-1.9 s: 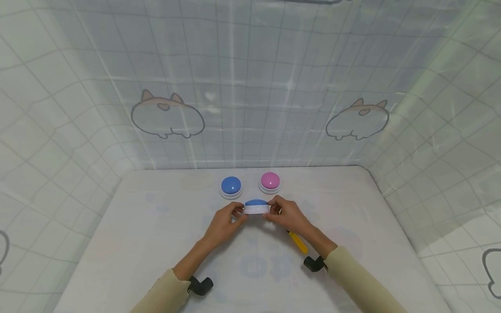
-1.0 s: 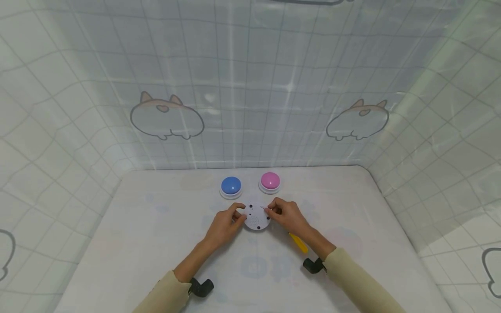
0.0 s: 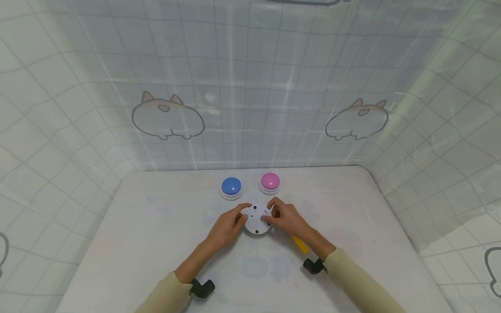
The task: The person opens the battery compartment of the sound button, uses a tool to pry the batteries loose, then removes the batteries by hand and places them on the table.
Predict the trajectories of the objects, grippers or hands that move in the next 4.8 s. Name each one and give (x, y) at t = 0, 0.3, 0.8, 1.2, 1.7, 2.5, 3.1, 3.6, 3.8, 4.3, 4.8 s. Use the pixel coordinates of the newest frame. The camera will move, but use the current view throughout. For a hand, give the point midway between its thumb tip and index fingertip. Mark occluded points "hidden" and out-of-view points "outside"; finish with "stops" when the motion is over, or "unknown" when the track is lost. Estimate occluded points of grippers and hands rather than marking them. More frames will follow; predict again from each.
white battery cover: (265, 216) (265, 216) (264, 217) (264, 220) (258, 223) (253, 224) (257, 228) stops
left hand: (242, 213) (241, 213) (245, 220) (244, 219) (242, 216) (239, 216) (246, 222) stops

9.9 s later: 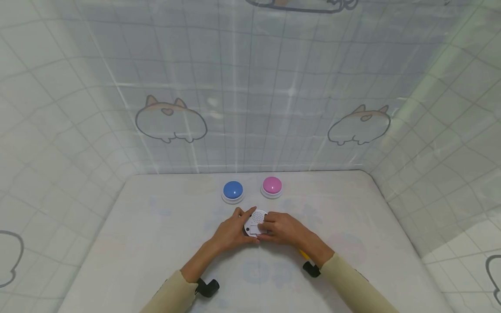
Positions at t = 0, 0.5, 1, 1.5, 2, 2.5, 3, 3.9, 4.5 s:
white battery cover: (256, 229) (256, 229) (257, 228) (265, 223) (284, 216) (298, 210) (302, 205) (302, 200) (303, 198)
right hand: (252, 237) (252, 237) (252, 236) (258, 229) (274, 220) (287, 213) (299, 209) (298, 205) (298, 203)

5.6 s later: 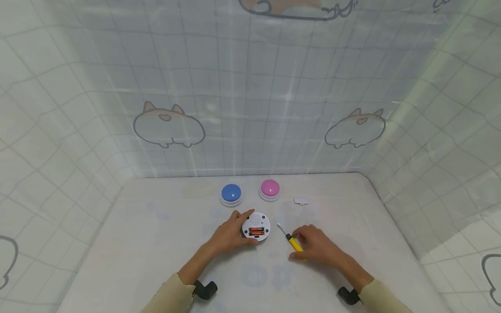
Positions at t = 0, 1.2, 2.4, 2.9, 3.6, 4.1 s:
yellow-handled screwdriver: (295, 245) (298, 223) (284, 233) (288, 231) (284, 232) (284, 229)
right hand: (284, 250) (291, 228) (276, 239) (279, 237) (274, 238) (274, 234)

